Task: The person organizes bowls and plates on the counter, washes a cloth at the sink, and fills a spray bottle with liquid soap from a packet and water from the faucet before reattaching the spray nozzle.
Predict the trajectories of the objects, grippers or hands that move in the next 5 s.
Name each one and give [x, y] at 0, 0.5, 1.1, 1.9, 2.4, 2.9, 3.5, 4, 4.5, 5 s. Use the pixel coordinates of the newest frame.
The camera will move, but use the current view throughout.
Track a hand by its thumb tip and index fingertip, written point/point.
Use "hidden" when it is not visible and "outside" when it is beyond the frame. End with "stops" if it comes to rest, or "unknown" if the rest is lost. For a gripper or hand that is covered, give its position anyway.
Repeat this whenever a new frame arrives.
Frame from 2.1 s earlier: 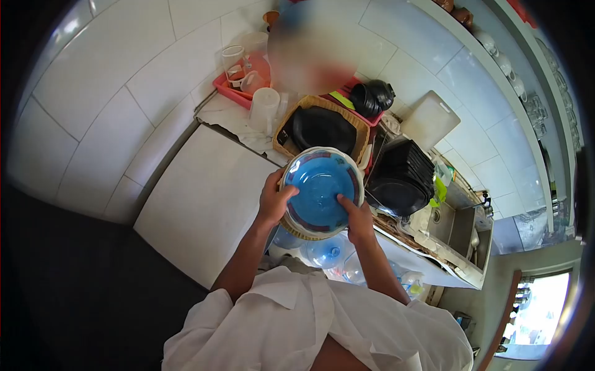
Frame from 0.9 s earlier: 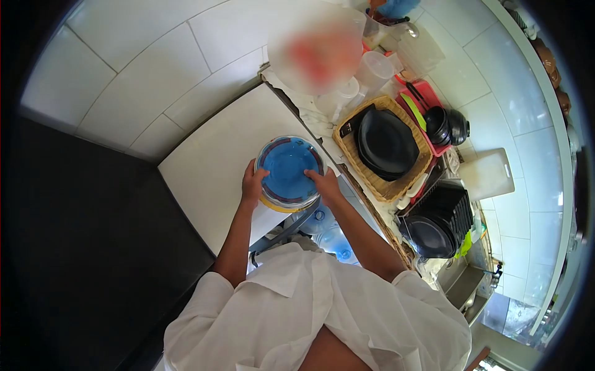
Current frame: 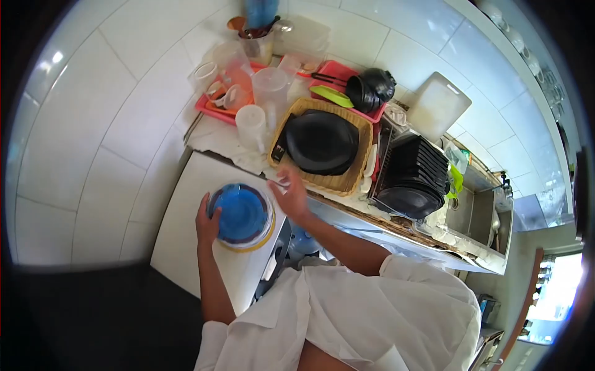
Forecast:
lime green plastic plate: [332, 96] [328, 84] [332, 76] [342, 61] [350, 54] [347, 46] [332, 74] [335, 87] [337, 83] [329, 82]
left hand: [219, 208]/[207, 193] [203, 215]/[192, 209] [199, 255]/[195, 252] [206, 263]/[204, 262] [211, 269]/[211, 268] [212, 269]/[213, 268] [303, 163]/[301, 158] [342, 102]/[337, 98] [365, 84]/[338, 80] [351, 75]/[327, 77]
right hand: [268, 184]/[281, 168] [335, 89]/[339, 87] [344, 68]/[348, 69] [355, 52]/[353, 51] [366, 50]/[361, 44] [364, 39]/[360, 33] [350, 69]/[349, 66] [352, 92]/[353, 87] [366, 86]/[385, 68] [366, 96]/[382, 72]

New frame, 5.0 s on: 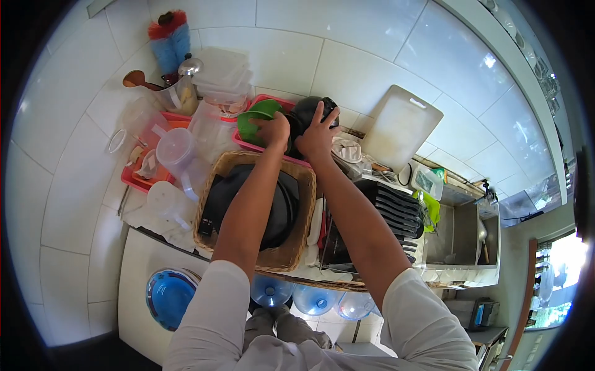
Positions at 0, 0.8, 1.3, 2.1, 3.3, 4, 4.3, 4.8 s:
lime green plastic plate: [256, 126] [210, 206] [171, 265] [129, 337] [161, 353] [165, 340] [169, 340] [160, 347]
stack of black bowls: [309, 122] [265, 134] [261, 123] [74, 352] [105, 327] [105, 324] [102, 321] [96, 315]
left hand: [278, 114]/[250, 122] [194, 228]/[192, 215] [148, 298]/[146, 276] [129, 359]/[123, 354] outside/[154, 370] [160, 364]/[157, 363] [166, 361]/[162, 364] [148, 356]/[138, 365]
right hand: [301, 138]/[317, 102] [312, 128]/[337, 102] [308, 121]/[334, 118] [209, 190]/[214, 170] [120, 297]/[115, 288] [118, 289]/[117, 284] [118, 284]/[124, 285] [117, 278]/[126, 285]

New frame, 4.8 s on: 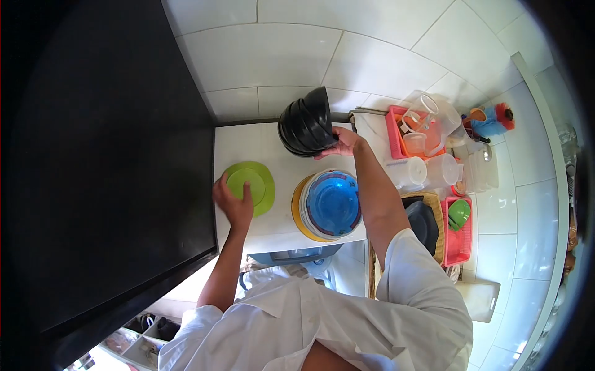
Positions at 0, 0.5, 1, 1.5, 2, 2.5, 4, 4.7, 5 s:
stack of black bowls: [307, 123] [321, 127] [325, 126] [326, 126] stops
left hand: [247, 183]/[225, 172] [318, 119]/[298, 110] [305, 126]/[294, 111] [311, 118]/[300, 109] [315, 117]/[308, 108] [308, 97]/[312, 103] [307, 108]/[308, 104] [314, 102]/[312, 99] [317, 101]/[315, 99]
right hand: [325, 133]/[314, 140] [333, 133]/[328, 135] [346, 125]/[354, 117] [340, 124]/[336, 125] [345, 129]/[345, 130] [344, 130]/[342, 131] [350, 119]/[353, 129] [357, 116]/[362, 114] [354, 113]/[361, 109]

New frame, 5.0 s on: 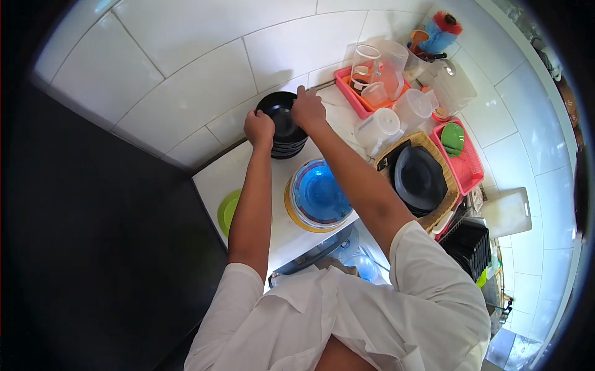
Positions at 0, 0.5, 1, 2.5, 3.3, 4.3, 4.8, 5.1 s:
dark green leaf-pattern plate: [453, 138] [453, 138] [456, 139] [488, 175] [459, 152] [431, 252] [364, 192] [337, 198]
left hand: [258, 111]/[257, 109] [261, 112]/[254, 114] [231, 186]/[224, 179] [360, 209]/[361, 205] [457, 161]/[453, 158] [394, 261]/[407, 258] [274, 237]/[274, 237] [288, 214]/[282, 209]
right hand: [297, 102]/[302, 94] [367, 132]/[373, 128] [458, 151]/[459, 144] [461, 234]/[460, 232] [422, 317]/[415, 313] [440, 241]/[429, 233] [378, 190]/[375, 186] [355, 187]/[358, 182]

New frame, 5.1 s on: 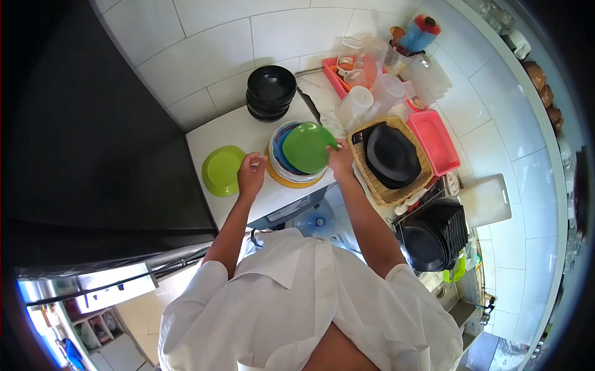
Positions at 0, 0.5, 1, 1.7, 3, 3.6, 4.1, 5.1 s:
stack of blue, white and amber plates: [295, 158] [295, 158] [299, 154] [370, 142] [447, 133] [439, 131] [432, 132] [429, 131]
dark green leaf-pattern plate: [310, 147] [301, 148] [300, 148] [385, 131] [445, 136] [435, 134] hidden hidden
left hand: [265, 159]/[260, 156] [281, 151]/[261, 147] [286, 140]/[275, 137] [357, 127]/[350, 118] [441, 125]/[446, 112] [427, 124]/[439, 114] [418, 127]/[430, 118] [416, 114]/[414, 112]
right hand: [328, 146]/[332, 143] [318, 147]/[328, 135] [320, 140]/[318, 148] [391, 140]/[389, 145] [450, 144]/[462, 147] [438, 144]/[454, 145] [432, 148]/[448, 142] [424, 147]/[449, 137]

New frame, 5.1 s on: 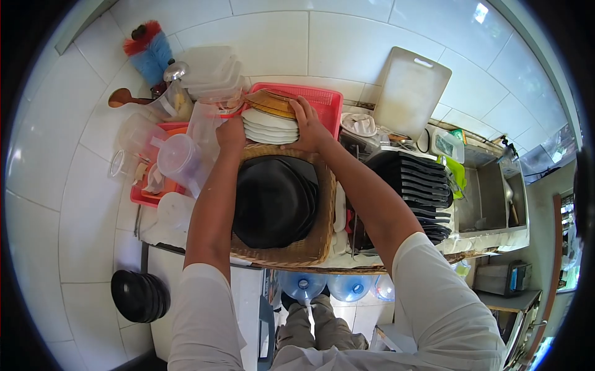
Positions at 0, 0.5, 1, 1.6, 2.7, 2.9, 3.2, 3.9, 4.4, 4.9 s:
stack of black bowls: [139, 296] [139, 296] [139, 296] [139, 296] [139, 295] [139, 296] [154, 311] [307, 266] [396, 101] [342, 93]
left hand: [238, 122]/[236, 123] [241, 136]/[239, 116] [243, 126]/[236, 113] [261, 107]/[244, 107] [122, 310]/[133, 297] [126, 311]/[136, 300] [148, 332]/[150, 314] [219, 281]/[259, 258] [354, 103]/[377, 89] [320, 103]/[331, 102]
right hand: [282, 148]/[292, 99] [283, 149]/[287, 101] [282, 130]/[298, 94] [289, 97]/[295, 96] [120, 286]/[140, 276] [124, 295]/[137, 286] [145, 292]/[140, 286] [410, 296]/[373, 256] [459, 102]/[447, 101] [370, 68]/[370, 89]

